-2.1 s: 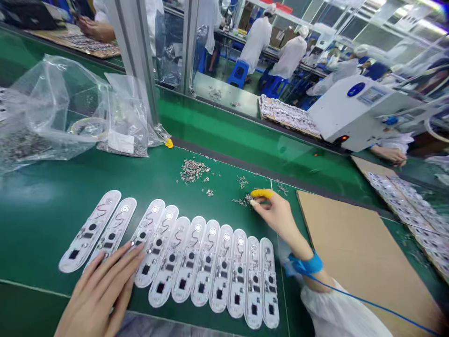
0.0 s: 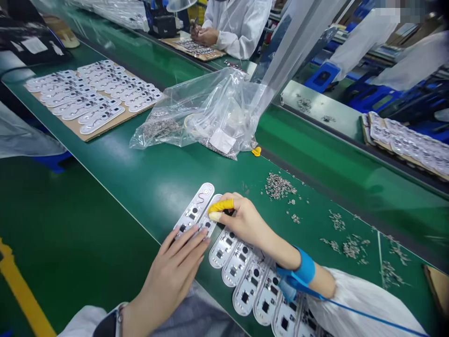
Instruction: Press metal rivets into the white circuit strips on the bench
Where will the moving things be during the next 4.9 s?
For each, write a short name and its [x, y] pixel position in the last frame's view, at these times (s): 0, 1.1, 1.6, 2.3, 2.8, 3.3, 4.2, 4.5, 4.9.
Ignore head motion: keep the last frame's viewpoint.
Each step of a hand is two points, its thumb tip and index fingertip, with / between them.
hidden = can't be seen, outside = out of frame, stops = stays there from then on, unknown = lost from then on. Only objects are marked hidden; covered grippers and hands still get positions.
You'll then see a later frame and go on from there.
white oval circuit strip: [194, 211] [194, 211] [194, 211] [194, 211] [194, 211] [194, 211] [193, 212] [193, 215] [203, 215]
white oval circuit strip: [207, 224] [208, 226] [210, 228] [214, 231] stops
small metal rivet: hidden hidden hidden [403, 303] [388, 322] [244, 307] [194, 200] hidden hidden
right hand: [210, 216]/[208, 217] [212, 215]/[211, 210] [394, 281]/[383, 270] [412, 309]/[402, 305] [403, 332]/[395, 325] [249, 319]/[245, 325] [201, 200]/[195, 203] unknown

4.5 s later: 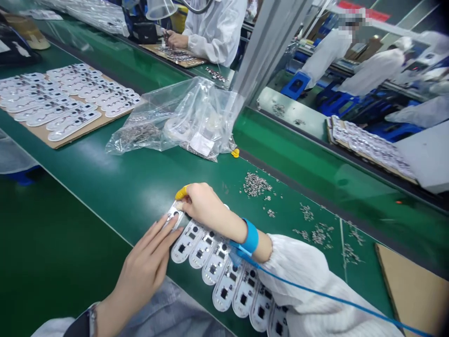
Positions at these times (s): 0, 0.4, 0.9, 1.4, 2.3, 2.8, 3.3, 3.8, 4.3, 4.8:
white oval circuit strip: [173, 217] [183, 217] stops
small metal rivet: hidden hidden hidden [243, 196] [198, 259] [187, 211] hidden hidden hidden hidden
left hand: [166, 249]/[184, 230] [177, 255]/[192, 232] [184, 266]/[200, 246] [195, 274]/[213, 260] [194, 249]/[195, 282] [169, 262]/[183, 245] [168, 262]/[184, 245] [172, 262]/[185, 244] stops

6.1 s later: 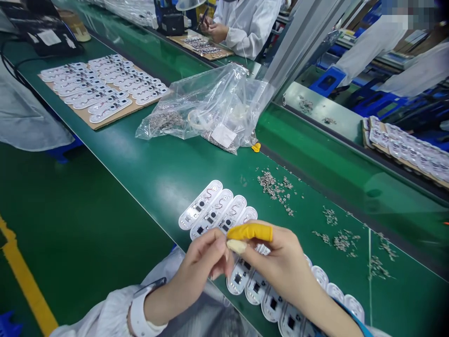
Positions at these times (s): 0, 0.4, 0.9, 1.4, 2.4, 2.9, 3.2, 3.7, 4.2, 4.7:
small metal rivet: [227, 241] [218, 209] hidden hidden hidden hidden hidden hidden hidden hidden
small metal rivet: hidden hidden hidden hidden [240, 261] [237, 217] [233, 216] hidden hidden hidden
small metal rivet: hidden hidden hidden hidden hidden hidden hidden hidden [294, 190] [276, 234]
left hand: [224, 236]/[223, 264] [210, 255]/[217, 259] [206, 253]/[214, 255] [207, 256]/[216, 258] [232, 256]/[236, 273] [228, 254]/[233, 274] [218, 259]/[230, 258] [219, 254]/[229, 250] [218, 256]/[229, 249] [237, 270]/[245, 268]
right hand: [230, 233]/[229, 241] [227, 211]/[230, 219] [227, 217]/[219, 223] [296, 201]/[292, 197] [258, 286]/[238, 273] [242, 221]/[237, 224] [241, 220]/[237, 222] [240, 223]/[233, 233] [297, 194]/[298, 191] [286, 236]/[278, 231]

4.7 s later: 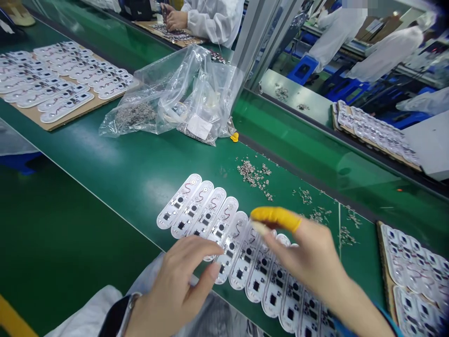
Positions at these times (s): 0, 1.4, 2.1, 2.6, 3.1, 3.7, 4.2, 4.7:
small metal rivet: hidden hidden hidden hidden hidden [262, 176] [231, 263] [240, 280]
left hand: [215, 261]/[223, 258] [213, 264]/[231, 256] [212, 268]/[230, 257] [212, 268]/[230, 258] [213, 270]/[230, 259] [212, 268]/[230, 259] [226, 262]/[231, 270] [238, 269]/[231, 300]
right hand: [260, 220]/[253, 217] [232, 229]/[227, 245] [264, 170]/[263, 169] [268, 172]/[265, 171] [276, 190]/[271, 187] [265, 178]/[263, 178] [252, 291]/[230, 272] [246, 290]/[243, 284]

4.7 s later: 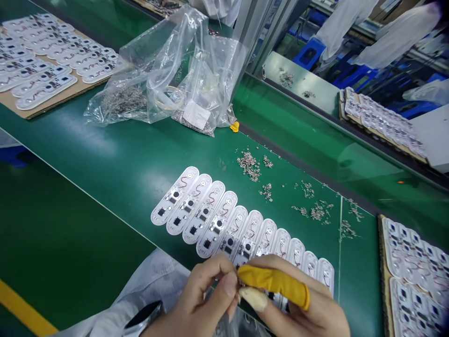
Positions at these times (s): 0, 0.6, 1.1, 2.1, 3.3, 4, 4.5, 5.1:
small metal rivet: [239, 283] [235, 234] hidden hidden hidden hidden hidden hidden
small metal rivet: hidden hidden hidden [245, 266] [255, 240] [255, 241] hidden hidden
left hand: [237, 271]/[229, 302] [220, 276]/[236, 279] [219, 275]/[232, 278] [232, 276]/[235, 269] [248, 289]/[255, 300] [243, 286]/[251, 294] [243, 284]/[251, 292] [244, 287]/[255, 293]
right hand: [246, 295]/[242, 288] [245, 236]/[242, 242] [243, 238]/[239, 251] [262, 276]/[245, 264] [264, 239]/[258, 242] [254, 234]/[258, 243] [261, 245]/[250, 260] [273, 197]/[273, 202]

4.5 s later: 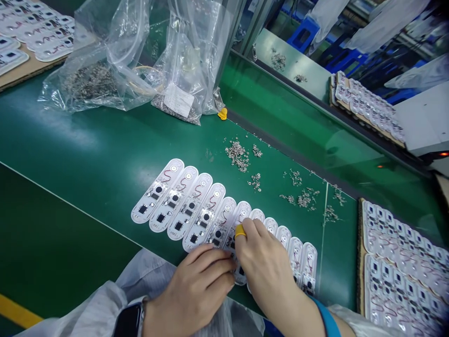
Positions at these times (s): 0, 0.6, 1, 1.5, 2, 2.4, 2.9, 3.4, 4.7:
small metal rivet: hidden [259, 190] [260, 263] [263, 303] [258, 239] [257, 238] hidden hidden hidden
left hand: [229, 276]/[237, 283] [231, 279]/[241, 283] [249, 284]/[256, 292] [263, 289]/[253, 335] [247, 284]/[255, 274] [245, 282]/[254, 274] [245, 282]/[253, 273] [245, 282]/[254, 274] [273, 310]/outside
right hand: [248, 236]/[237, 252] [260, 187]/[261, 192] [266, 266]/[269, 263] [265, 293]/[268, 302] [268, 240]/[262, 241] [267, 237]/[262, 243] [267, 209]/[264, 210] [264, 178]/[263, 169] [287, 333]/[282, 328]

